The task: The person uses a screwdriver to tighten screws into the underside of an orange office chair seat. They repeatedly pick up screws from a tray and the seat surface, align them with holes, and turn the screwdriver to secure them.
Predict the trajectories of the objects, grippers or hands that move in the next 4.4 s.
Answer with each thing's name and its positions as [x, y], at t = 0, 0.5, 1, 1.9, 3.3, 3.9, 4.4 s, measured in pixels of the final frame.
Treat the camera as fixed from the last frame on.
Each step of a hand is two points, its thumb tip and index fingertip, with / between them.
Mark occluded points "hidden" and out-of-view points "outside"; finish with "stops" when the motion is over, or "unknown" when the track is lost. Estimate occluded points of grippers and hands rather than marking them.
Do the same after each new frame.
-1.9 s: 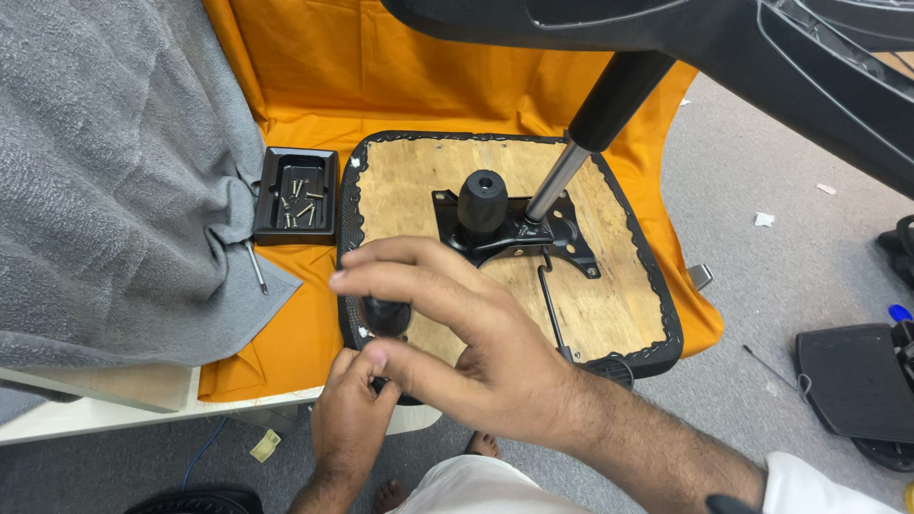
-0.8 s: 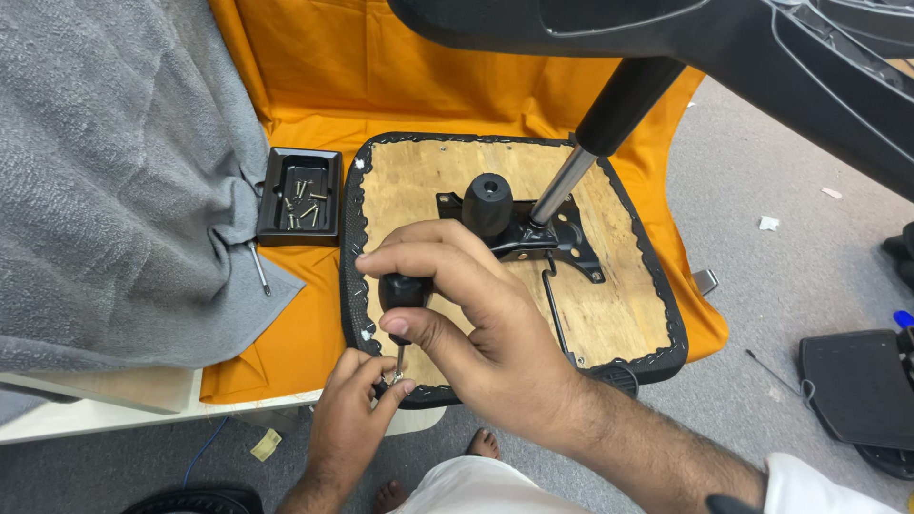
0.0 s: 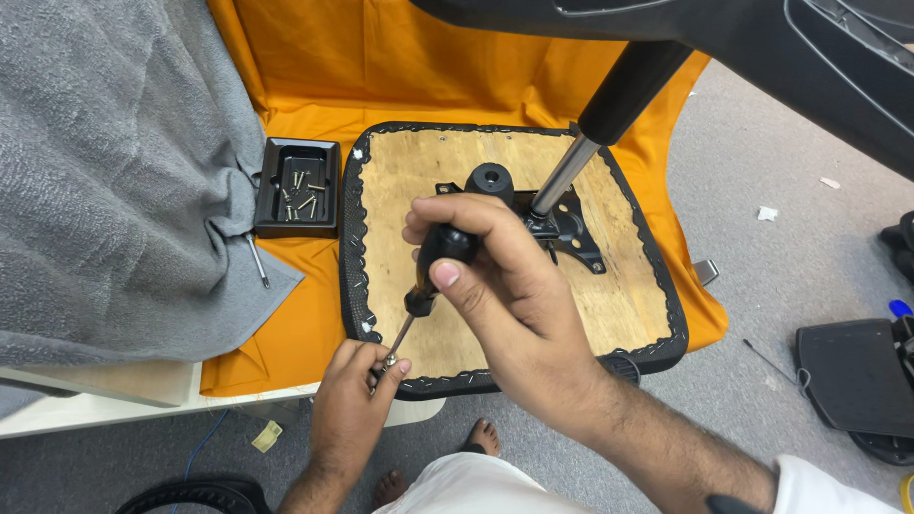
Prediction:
black-handled screwdriver: [427, 286] [485, 265] [499, 267] [514, 229] [509, 211] [513, 224] [523, 239]
silver screw: [387, 364] [372, 355] [357, 334] [281, 194] hidden [269, 188] [420, 262]
left hand: [407, 364]/[390, 365] [378, 352]/[381, 334] [363, 340]/[365, 322] [282, 206]/[272, 190] [296, 191]/[290, 175] [261, 169]/[268, 169] [410, 257]/[419, 253]
right hand: [439, 269]/[417, 210] [479, 248]/[470, 210] [496, 265]/[490, 222] [516, 244]/[550, 189] [511, 221]/[548, 166] [505, 230]/[536, 180] [522, 211]/[538, 178]

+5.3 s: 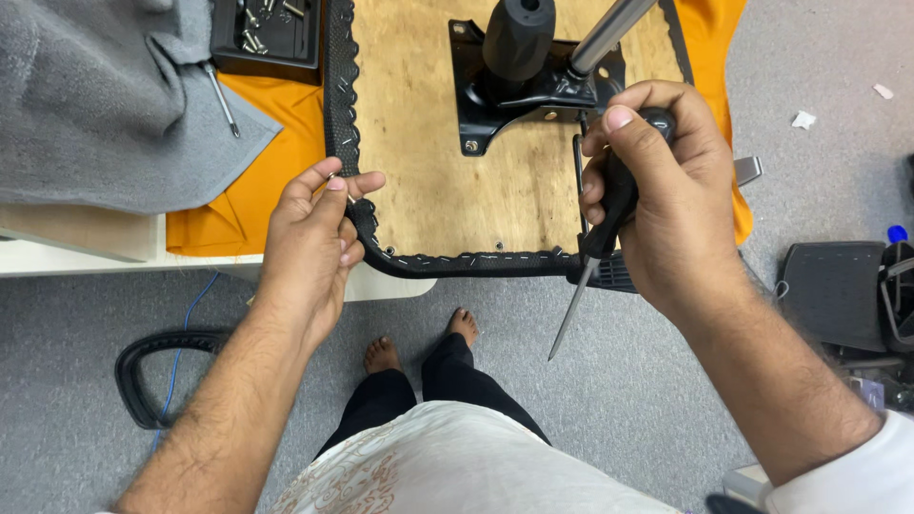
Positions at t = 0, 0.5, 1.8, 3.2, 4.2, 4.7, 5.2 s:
black-handled screwdriver: [606, 228] [582, 228] [582, 207] [480, 147] [453, 141] [446, 146] [446, 161]
silver screw: [343, 188] [381, 178] [377, 146] [388, 239] [384, 244] stops
left hand: [338, 179]/[343, 165] [374, 169]/[380, 173] [384, 160]/[384, 136] [388, 250]/[397, 226] [401, 251]/[396, 233] [401, 254]/[397, 240] [403, 258]/[401, 244]
right hand: [618, 115]/[619, 112] [578, 124]/[582, 124] [590, 159]/[595, 100] [510, 95]/[558, 39] [448, 124]/outside [436, 130]/[491, 12] [431, 146]/[468, 38]

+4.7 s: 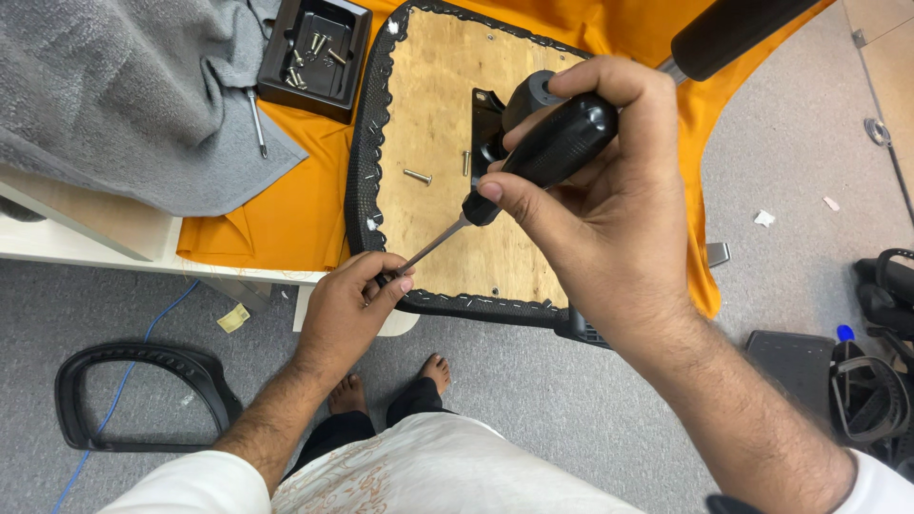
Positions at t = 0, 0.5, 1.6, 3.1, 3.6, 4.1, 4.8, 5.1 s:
black-handled screwdriver: [500, 190] [495, 203] [510, 214] [581, 183] [587, 185] [597, 211] [580, 196] [574, 178]
silver screw: [394, 276] [397, 280] hidden hidden [391, 300] [396, 295] [402, 286] [399, 280]
left hand: [411, 287]/[406, 273] [412, 291]/[410, 276] [402, 289]/[400, 264] [402, 295]/[403, 281] [397, 306]/[399, 288] [407, 294]/[403, 273] [398, 301]/[411, 251] [414, 289]/[410, 264]
right hand: [490, 175]/[559, 86] [481, 188]/[532, 103] [504, 212]/[518, 128] [602, 156]/[605, 80] [610, 151]/[628, 61] [589, 197]/[581, 131] [596, 168]/[619, 89] [606, 145]/[632, 82]

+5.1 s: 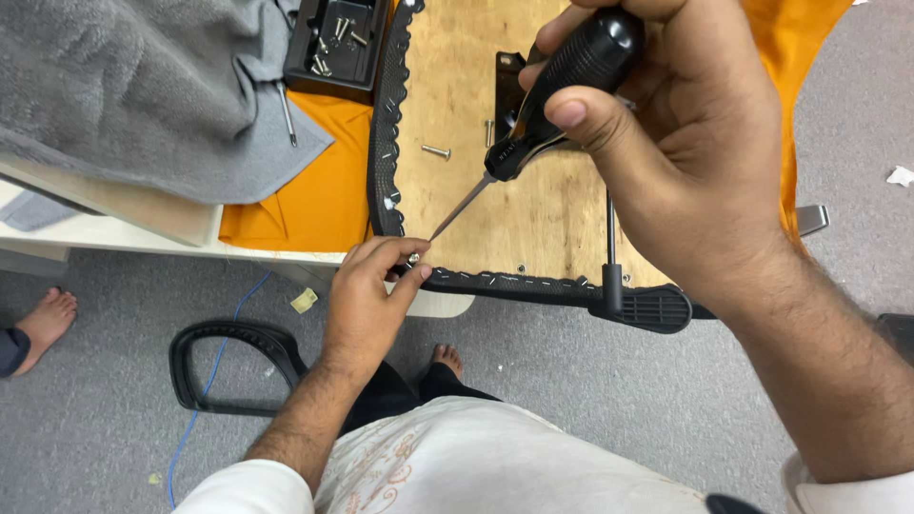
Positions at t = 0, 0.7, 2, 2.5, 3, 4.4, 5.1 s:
black-handled screwdriver: [523, 143] [481, 149] [420, 177] [417, 179] [432, 173] [438, 160] [441, 166]
left hand: [427, 269]/[422, 244] [420, 264]/[415, 244] [419, 277]/[415, 266] [421, 276]/[417, 266] [422, 282]/[418, 270] [421, 278]/[415, 268] [416, 275]/[415, 263]
right hand: [555, 99]/[582, 17] [503, 125]/[532, 39] [379, 214]/[347, 78] [395, 214]/[353, 86] [413, 154]/[344, 18] [410, 172]/[363, 49] [398, 178]/[361, 18]

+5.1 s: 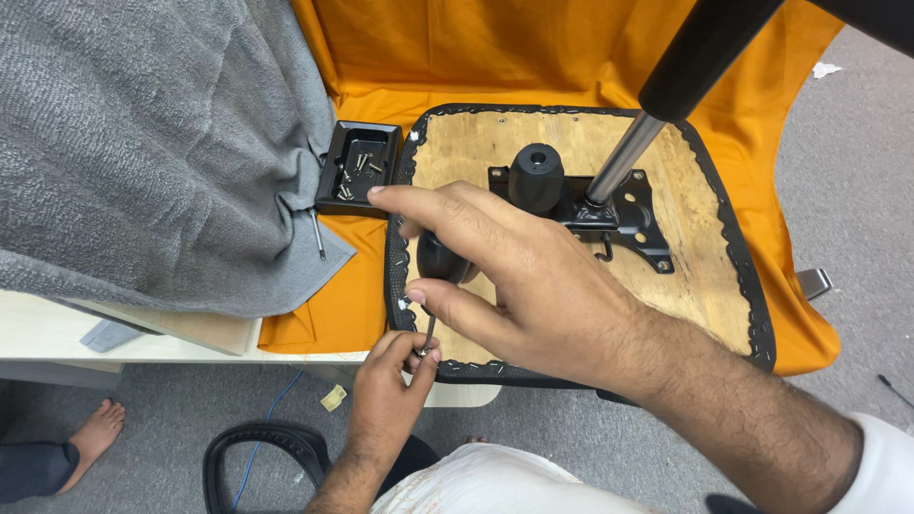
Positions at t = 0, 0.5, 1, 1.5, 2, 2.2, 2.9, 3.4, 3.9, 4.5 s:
black-handled screwdriver: [437, 278] [430, 280] [424, 288] [424, 288] [426, 287] [427, 289] [428, 280] [447, 264] [453, 253] [462, 260]
silver screw: [423, 351] [422, 353] [419, 354] [421, 356] [423, 354] [424, 356] [423, 359] [419, 362] [407, 372] hidden
left hand: [437, 357]/[434, 346] [435, 360]/[432, 346] [436, 361]/[430, 349] [436, 360]/[432, 349] [438, 361]/[434, 348] [437, 360]/[433, 349] [440, 361]/[428, 353] [437, 358]/[420, 358] [427, 363]/[412, 362] [406, 373]/[397, 371]
right hand: [406, 290]/[372, 191] [400, 304]/[375, 187] [405, 291]/[366, 200] [402, 295]/[367, 224] [414, 300]/[370, 224] [397, 308]/[373, 233] [407, 295]/[374, 223] [446, 268]/[403, 192] [469, 253]/[409, 192] [479, 245]/[424, 194]

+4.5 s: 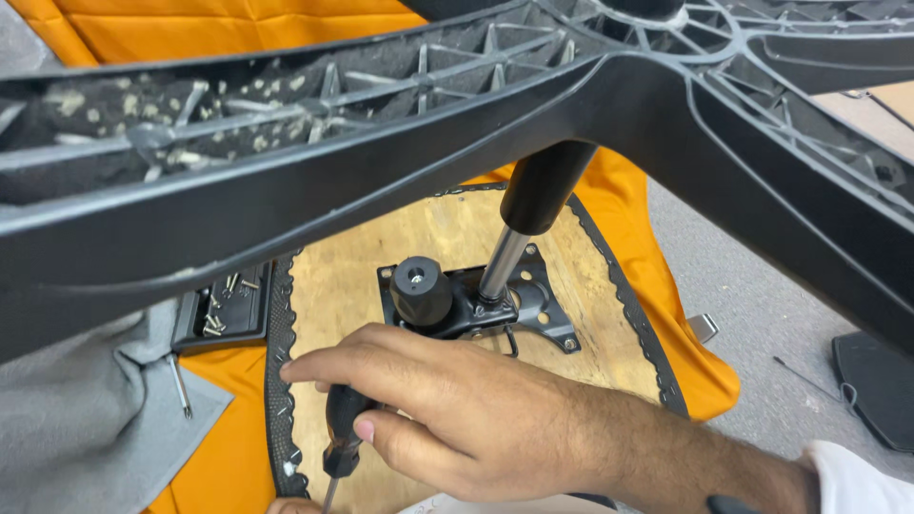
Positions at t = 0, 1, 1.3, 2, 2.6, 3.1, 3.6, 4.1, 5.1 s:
black-handled screwdriver: [343, 445] [335, 472] [317, 487] [295, 492] outside [256, 503] [260, 488] [298, 470] [258, 496]
silver screw: hidden [322, 486] [321, 476] [339, 459] [333, 471] [340, 467] [340, 469] [342, 476] [345, 467]
left hand: [342, 486]/[332, 484] [347, 478]/[346, 455] [345, 471]/[345, 445] [358, 467]/[352, 441] [358, 477]/[355, 458] [352, 473]/[355, 456] [353, 476]/[351, 458] [354, 491]/[347, 462] [359, 475]/[356, 460]
right hand: [360, 423]/[286, 370] [353, 480]/[291, 409] [327, 502]/[253, 430] [313, 512]/[255, 402] outside/[239, 479] outside/[213, 422] [236, 510]/[209, 413] [282, 496]/[265, 397] [238, 501]/[229, 405]

